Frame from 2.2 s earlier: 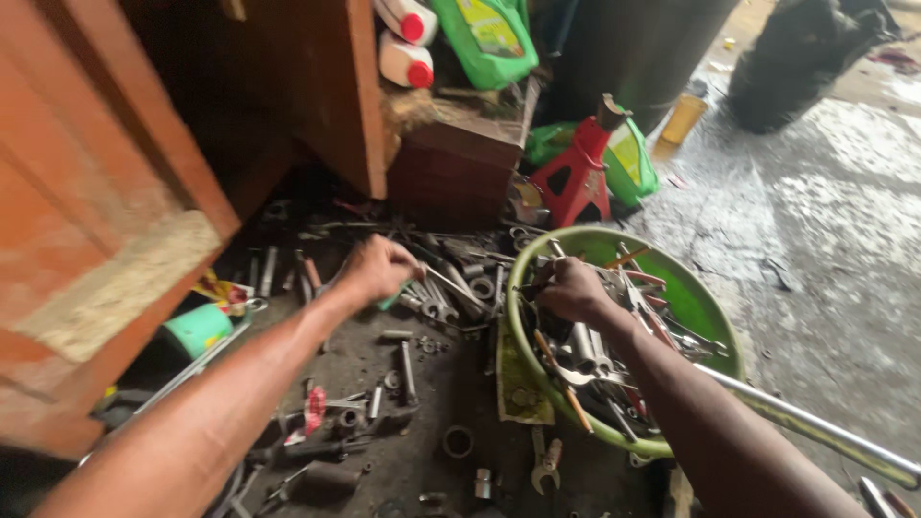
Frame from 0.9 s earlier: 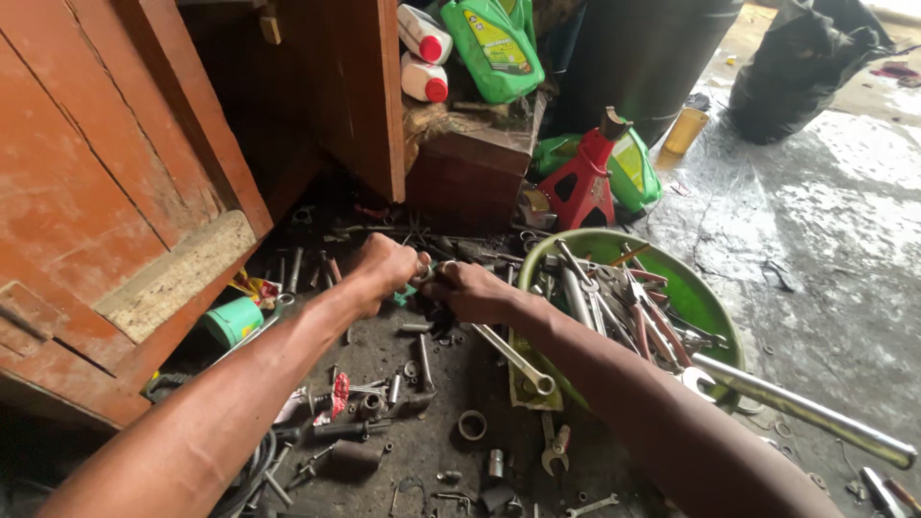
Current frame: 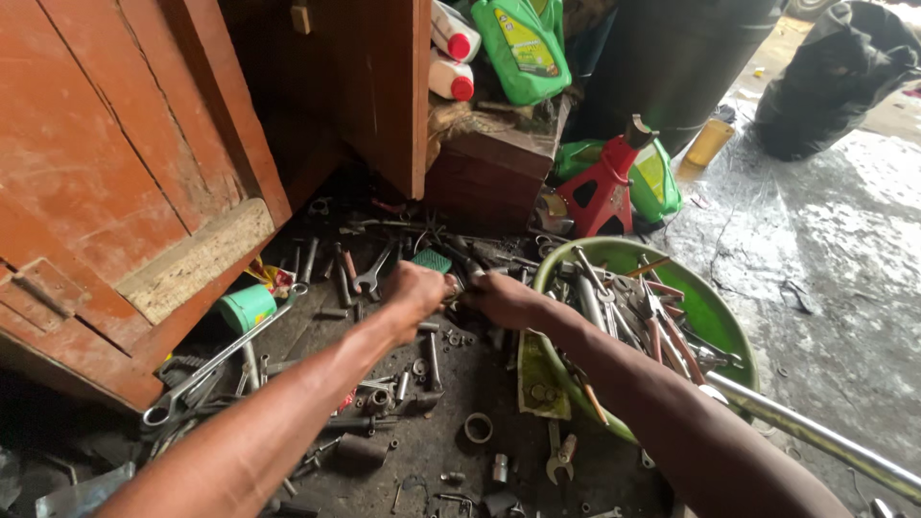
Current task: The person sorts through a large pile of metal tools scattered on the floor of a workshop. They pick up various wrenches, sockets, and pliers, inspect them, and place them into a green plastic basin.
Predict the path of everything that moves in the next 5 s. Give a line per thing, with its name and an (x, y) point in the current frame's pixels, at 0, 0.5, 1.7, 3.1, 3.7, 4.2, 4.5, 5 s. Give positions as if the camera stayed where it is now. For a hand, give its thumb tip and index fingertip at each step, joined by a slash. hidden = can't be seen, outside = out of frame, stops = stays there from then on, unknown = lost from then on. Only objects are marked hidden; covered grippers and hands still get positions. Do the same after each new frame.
long double ring wrench: (455, 285) (420, 272) (388, 258) (395, 227) (353, 255) (392, 270) (454, 286) (459, 301)
dark rag: (468, 305) (482, 313) (437, 314) (502, 296) (447, 331) (506, 278) (480, 284) (500, 268)
left hand: (432, 283)/(436, 294) (367, 230)/(369, 240) (415, 260)/(424, 274) (432, 247)/(423, 243) (399, 257)/(383, 253) (420, 280)/(412, 288) (476, 305)/(480, 316) (447, 308)/(447, 329)
right hand: (466, 299)/(475, 303) (464, 297)/(476, 304) (439, 296)/(442, 299) (496, 293)/(505, 288) (433, 321)/(435, 315) (509, 282)/(514, 280) (498, 250)/(501, 265) (501, 253)/(492, 262)

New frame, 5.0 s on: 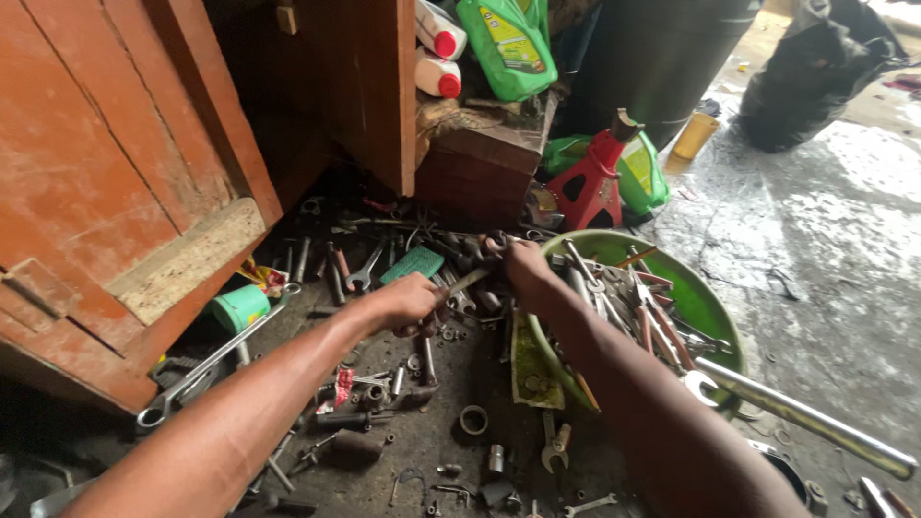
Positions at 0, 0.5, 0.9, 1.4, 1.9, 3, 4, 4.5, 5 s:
long double ring wrench: (452, 292) (419, 295) (425, 280) (413, 305) (403, 327) stops
dark rag: (492, 259) (487, 250) (489, 266) (517, 298) (516, 315) (577, 337) hidden hidden hidden
long steel pipe: (784, 407) (784, 407) (784, 407) (784, 407) (784, 407) (807, 381) outside outside (897, 374)
left hand: (441, 299)/(442, 320) (421, 288)/(415, 296) (423, 270)/(428, 283) (435, 287)/(412, 291) (516, 282)/(521, 278) (619, 327)/(600, 314) (687, 328)/(670, 308) (687, 328)/(668, 311) (670, 316)/(647, 301)
right hand: (492, 244)/(484, 253) (484, 252)/(498, 200) (507, 261)/(474, 224) (516, 271)/(520, 290) (537, 295)/(544, 279) (727, 380)/(736, 366) (865, 333)/(864, 335) outside (879, 381)/(875, 364)

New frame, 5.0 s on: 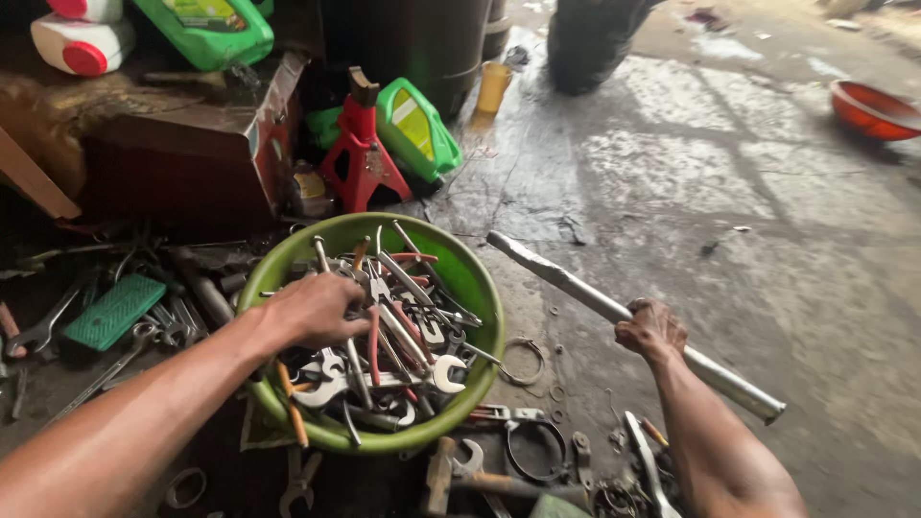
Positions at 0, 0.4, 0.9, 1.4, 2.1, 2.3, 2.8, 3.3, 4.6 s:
long steel pipe: (636, 325) (584, 315) (577, 326) stops
steel-handled hammer: hidden hidden (267, 344) (228, 376) (199, 336) (191, 325) (187, 312) (211, 326) (211, 326)
long thin steel rod: (343, 319) (343, 319) (343, 319) (343, 319) (343, 319) (312, 290) (276, 279) (273, 322) (273, 322)
silver locking pliers: hidden hidden hidden (356, 308) (362, 294) (347, 290) hidden hidden (324, 327)
large open-end wrench: (381, 381) (381, 381) (381, 381) (381, 381) (381, 381) (355, 340) (358, 329) (361, 319) (361, 319)
left hand: (371, 328)/(357, 311) (359, 315)/(349, 296) (305, 294)/(294, 274) (302, 337)/(293, 318) (301, 380)/(330, 351) (277, 325)/(319, 309) (292, 315)/(325, 291) (324, 393)/(324, 360) (263, 385)/(279, 369)
right hand: (629, 332)/(628, 314) (595, 340)/(589, 312) (511, 302)/(509, 296) (388, 311)/(391, 291) (385, 393)/(363, 357) (381, 360)/(354, 336) (371, 328)/(356, 290) (378, 336)/(399, 331) (375, 399)/(383, 394)

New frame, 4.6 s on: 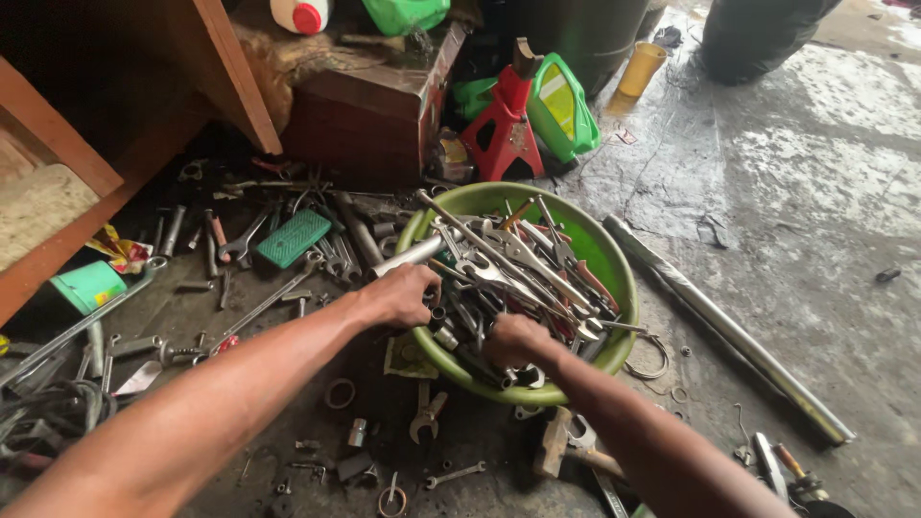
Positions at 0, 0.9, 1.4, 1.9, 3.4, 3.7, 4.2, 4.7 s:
dark rag: hidden hidden (434, 296) (359, 315) hidden hidden hidden hidden
socket extension bar: hidden (549, 315) (492, 273) (407, 225) (458, 225) stops
left hand: (420, 313)/(432, 303) (505, 330)/(506, 313) (435, 286)/(443, 282) (379, 274)/(371, 272) (482, 299)/(502, 282) (483, 299)/(503, 283) (537, 256)/(529, 254) (508, 291)/(534, 269)
right hand: (496, 351)/(503, 348) (603, 320)/(619, 324) (527, 287)/(544, 289) (557, 303)/(563, 275) (541, 287)/(569, 260) (531, 306)/(572, 273) (524, 315)/(563, 299) (540, 283)/(536, 274)

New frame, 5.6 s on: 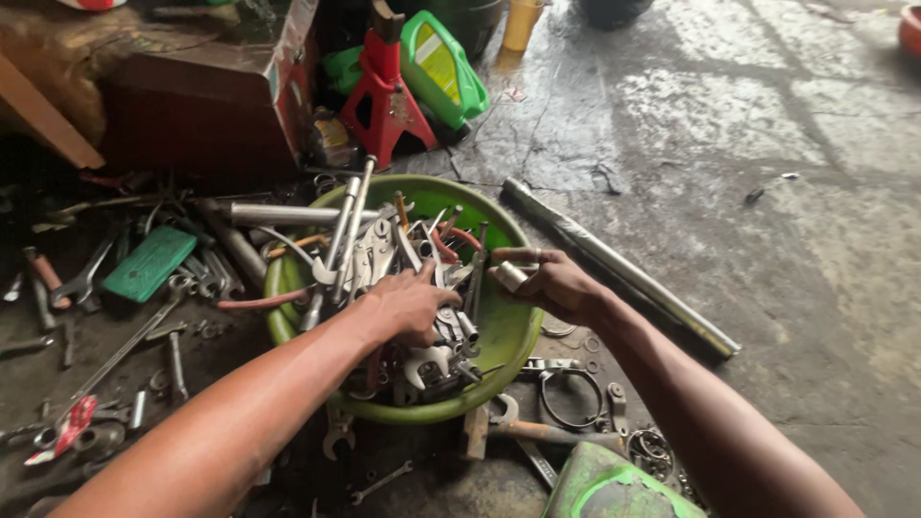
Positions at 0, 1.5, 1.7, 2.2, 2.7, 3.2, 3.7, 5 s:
short steel socket: (509, 276) hidden (634, 292) stops
silver locking pliers: (374, 256) (374, 256) (374, 256) (374, 256) (374, 256) (345, 284) (330, 266) (291, 230)
left hand: (420, 336)/(462, 299) (365, 299)/(391, 267) (339, 281)/(355, 250) (369, 339)/(361, 264) (345, 345)/(361, 264) (331, 333)/(358, 275) (366, 329)/(356, 263) (326, 266)/(340, 230)
right hand: (518, 289)/(495, 257) (624, 282)/(614, 275) (527, 269)/(519, 249) (402, 353)/(413, 251) (429, 337)/(410, 269) (438, 282)/(427, 251) (452, 278)/(458, 244) (400, 362)/(441, 327)

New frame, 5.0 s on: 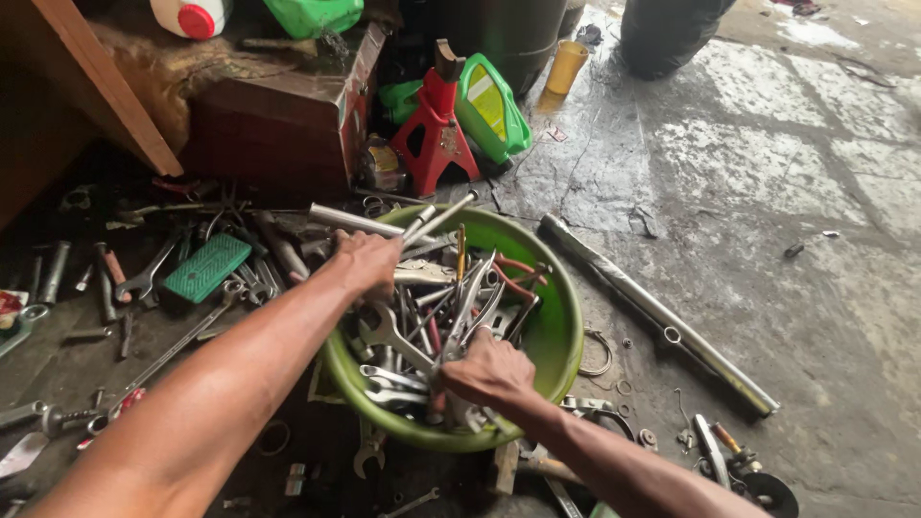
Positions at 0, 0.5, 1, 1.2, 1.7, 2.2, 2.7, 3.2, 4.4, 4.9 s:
green plastic basin: (450, 327) (435, 332) (421, 337) stops
steel-handled hammer: (360, 224) (360, 224) (360, 224) (360, 224) (360, 224) (491, 213) (488, 224) (516, 245) (647, 323) (647, 323)
left hand: (374, 287)/(388, 253) (455, 316)/(441, 290) (382, 339)/(371, 289) (423, 349)/(401, 291) (393, 373)/(415, 300) (394, 381)/(393, 312) (391, 380)/(384, 325) (393, 379)/(385, 324) (396, 367)/(384, 327) (401, 321)/(389, 306)
right hand: (444, 389)/(483, 357) (378, 366)/(395, 378) (466, 274)/(475, 278) (464, 273)/(462, 264) (468, 292)/(479, 279) (491, 291)/(505, 278) (475, 301)/(466, 288) (554, 246)/(541, 246) (514, 330)/(517, 300) (453, 351)/(479, 255)

